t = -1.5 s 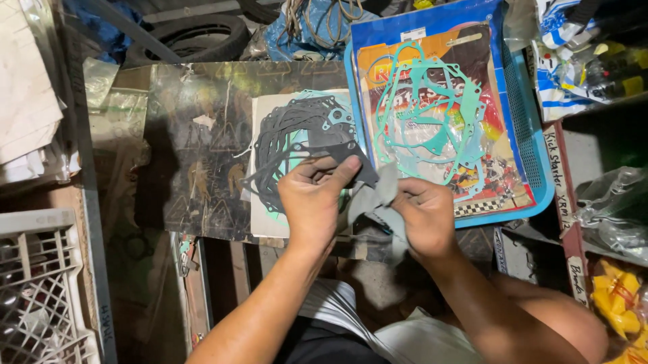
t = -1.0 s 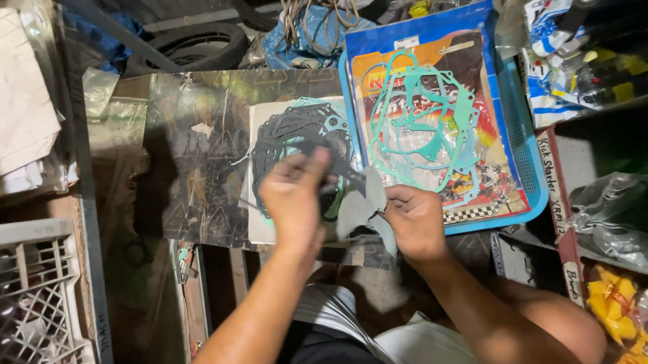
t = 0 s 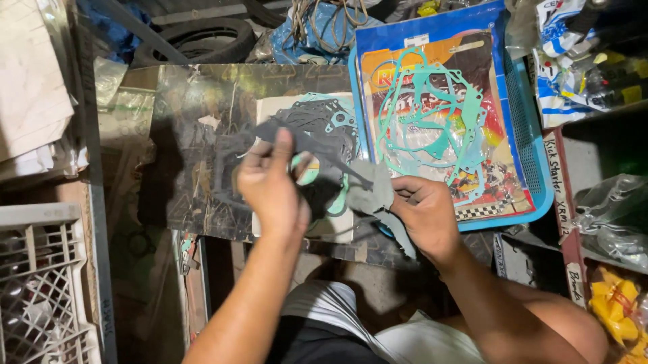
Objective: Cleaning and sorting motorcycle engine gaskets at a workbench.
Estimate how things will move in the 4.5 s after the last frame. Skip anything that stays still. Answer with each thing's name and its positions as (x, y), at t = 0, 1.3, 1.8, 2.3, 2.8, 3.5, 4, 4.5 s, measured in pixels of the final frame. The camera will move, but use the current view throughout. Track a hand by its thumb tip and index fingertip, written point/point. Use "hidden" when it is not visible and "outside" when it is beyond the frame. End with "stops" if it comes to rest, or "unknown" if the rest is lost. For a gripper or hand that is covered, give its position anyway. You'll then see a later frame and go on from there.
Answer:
grey cleaning cloth: (379, 200) (366, 204) (370, 199) (370, 195) (390, 200) (383, 199) (381, 174) (392, 176)
black engine gasket: (289, 177) (282, 171) (294, 173) (300, 175) (351, 188) (360, 191) (350, 187) (346, 188)
left hand: (279, 131)/(273, 143) (325, 153)/(326, 164) (316, 159)/(320, 172) (309, 158)/(315, 174) (361, 263)/(350, 267) (354, 172)/(358, 182) (357, 176)/(361, 184) (324, 167)/(330, 178)
right hand: (376, 191)/(376, 190) (369, 189)/(368, 184) (372, 181)/(373, 181) (370, 181)/(369, 176) (396, 195)/(390, 191) (391, 193)/(389, 193) (382, 183)/(375, 185) (399, 176)/(392, 163)

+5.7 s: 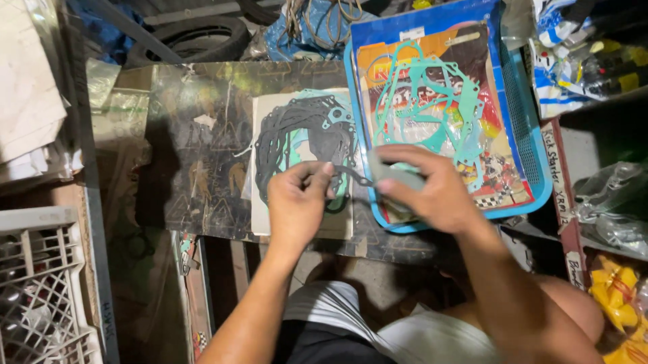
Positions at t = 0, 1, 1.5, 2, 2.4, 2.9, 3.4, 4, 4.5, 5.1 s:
grey cleaning cloth: (393, 178) (389, 188) (391, 179) (390, 179) (390, 170) (377, 177) (380, 184) (384, 190) (393, 192) (417, 163)
black engine gasket: (349, 197) (351, 201) (360, 205) (356, 203) (354, 204) (349, 207) (347, 202) (359, 201) (354, 198) (355, 188)
left hand: (327, 168)/(334, 175) (337, 170)/(334, 157) (348, 178)/(355, 181) (343, 169)/(348, 173) (342, 169)/(348, 174) (339, 169)/(345, 172) (329, 168)/(335, 172) (358, 176)/(361, 174) (334, 168)/(341, 169) (325, 160)/(329, 162)
right hand: (381, 187)/(377, 160) (397, 181)/(392, 178) (400, 176)/(398, 174) (387, 175)/(386, 177) (390, 170)/(387, 165) (380, 180)/(381, 182) (387, 174)/(378, 174) (388, 175)/(373, 178) (386, 189)/(379, 185) (424, 153)/(420, 143)

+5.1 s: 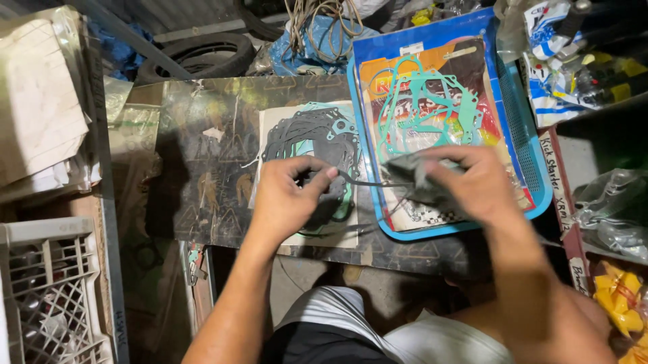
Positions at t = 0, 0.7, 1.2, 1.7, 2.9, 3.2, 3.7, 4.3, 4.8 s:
grey cleaning cloth: (420, 177) (388, 200) (412, 193) (418, 191) (385, 198) (420, 194) (385, 211) (374, 200) (388, 198)
black engine gasket: (359, 202) (355, 216) (360, 218) (359, 209) (351, 206) (336, 210) (345, 220) (342, 216) (338, 204)
left hand: (330, 176)/(333, 178) (353, 190)/(351, 192) (345, 188)/(347, 190) (330, 182)/(332, 184) (365, 189)/(369, 191) (336, 178)/(344, 180) (353, 186)/(360, 188) (336, 175)/(343, 179) (312, 163)/(321, 169)
right hand: (426, 168)/(422, 158) (394, 194)/(389, 191) (393, 189)/(390, 181) (402, 177)/(403, 166) (381, 196)/(375, 191) (408, 181)/(402, 174) (368, 202)/(375, 162) (370, 200)/(371, 178) (376, 188)/(377, 158)

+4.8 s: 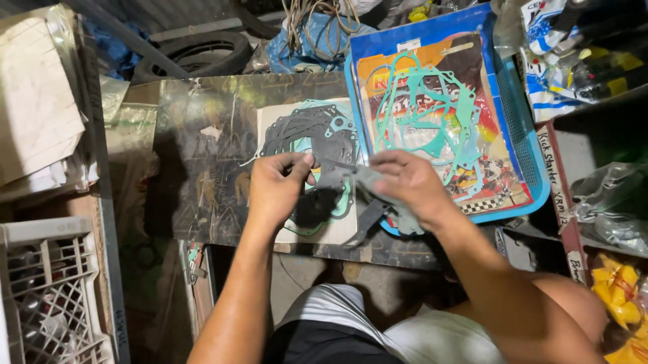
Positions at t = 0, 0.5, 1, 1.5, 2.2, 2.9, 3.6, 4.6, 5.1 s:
grey cleaning cloth: (383, 195) (367, 194) (407, 195) (390, 194) (400, 192) (427, 193) (495, 165) (339, 210) (342, 217)
black engine gasket: (332, 202) (338, 207) (340, 201) (344, 203) (335, 200) (389, 181) (438, 151) stops
left hand: (307, 161)/(315, 167) (335, 173)/(333, 169) (328, 172)/(330, 175) (337, 173)/(341, 178) (314, 166)/(320, 174) (330, 172)/(323, 165) (315, 205)/(320, 200) (332, 201)/(331, 190) (329, 188)/(324, 189)
right hand: (370, 186)/(371, 155) (369, 195)/(373, 169) (395, 174)/(393, 169) (376, 185)/(373, 180) (388, 185)/(392, 184) (430, 175)/(430, 176) (499, 147)/(515, 138) (335, 207)/(342, 188) (348, 211)/(349, 199)

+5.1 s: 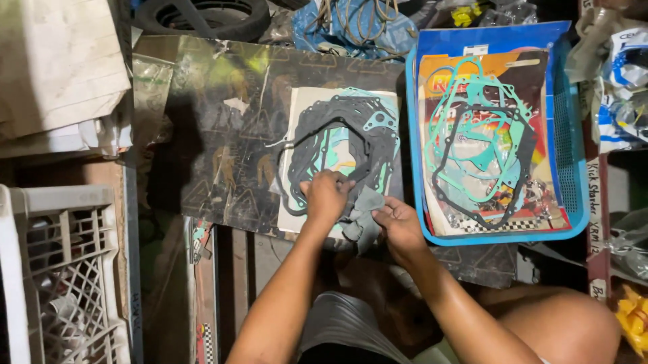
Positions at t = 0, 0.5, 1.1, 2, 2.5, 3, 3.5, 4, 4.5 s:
grey cleaning cloth: (363, 217) (432, 186) (457, 177) (459, 161) (477, 157) (467, 170) (491, 159) (462, 165) (451, 161)
black engine gasket: (326, 167) (392, 150) (433, 134) (431, 122) (457, 130) (456, 127) (422, 123) (445, 133) (439, 129)
left hand: (352, 185)/(346, 185) (406, 195)/(407, 178) (455, 180)/(450, 171) (446, 181)/(440, 177) (453, 189)/(452, 186) (442, 189)/(446, 194) (431, 178)/(430, 172) (449, 196)/(451, 194) (439, 188)/(442, 185)
right hand: (371, 212)/(372, 199) (451, 172)/(458, 163) (469, 171)/(443, 195) (458, 179)/(459, 169) (485, 154)/(475, 172) (477, 165)/(462, 174) (513, 159)/(492, 146) (468, 161)/(469, 175) (448, 172)/(453, 192)

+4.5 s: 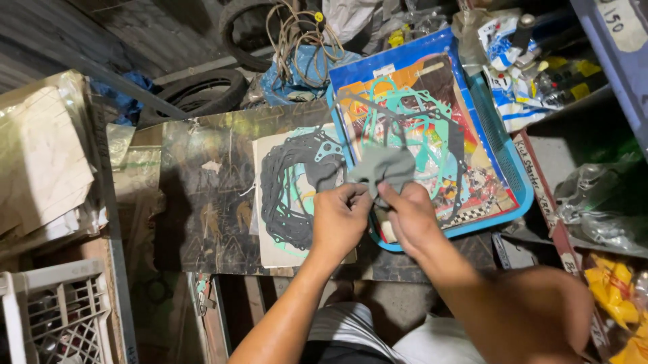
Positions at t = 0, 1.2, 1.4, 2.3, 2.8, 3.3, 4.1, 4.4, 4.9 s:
grey cleaning cloth: (383, 170) (458, 137) (440, 146) (397, 187) (419, 171) (396, 182) (405, 177) (396, 187) (395, 189)
black engine gasket: (359, 147) (374, 159) (360, 157) (320, 154) (308, 150) (311, 144) (338, 150) (333, 159) (337, 168)
left hand: (366, 197)/(370, 194) (359, 208)/(366, 206) (357, 209)/(363, 206) (378, 191)/(372, 204) (358, 190)/(359, 200) (355, 202)/(354, 204) (366, 197)/(369, 209) (358, 188)/(361, 205) (355, 188)/(360, 203)
right hand: (383, 181)/(393, 197) (468, 135)/(458, 132) (449, 138)/(444, 148) (391, 170)/(392, 176) (418, 147)/(427, 168) (397, 174)/(398, 181) (409, 158)/(413, 169) (396, 162)/(402, 176) (401, 171)/(400, 177)

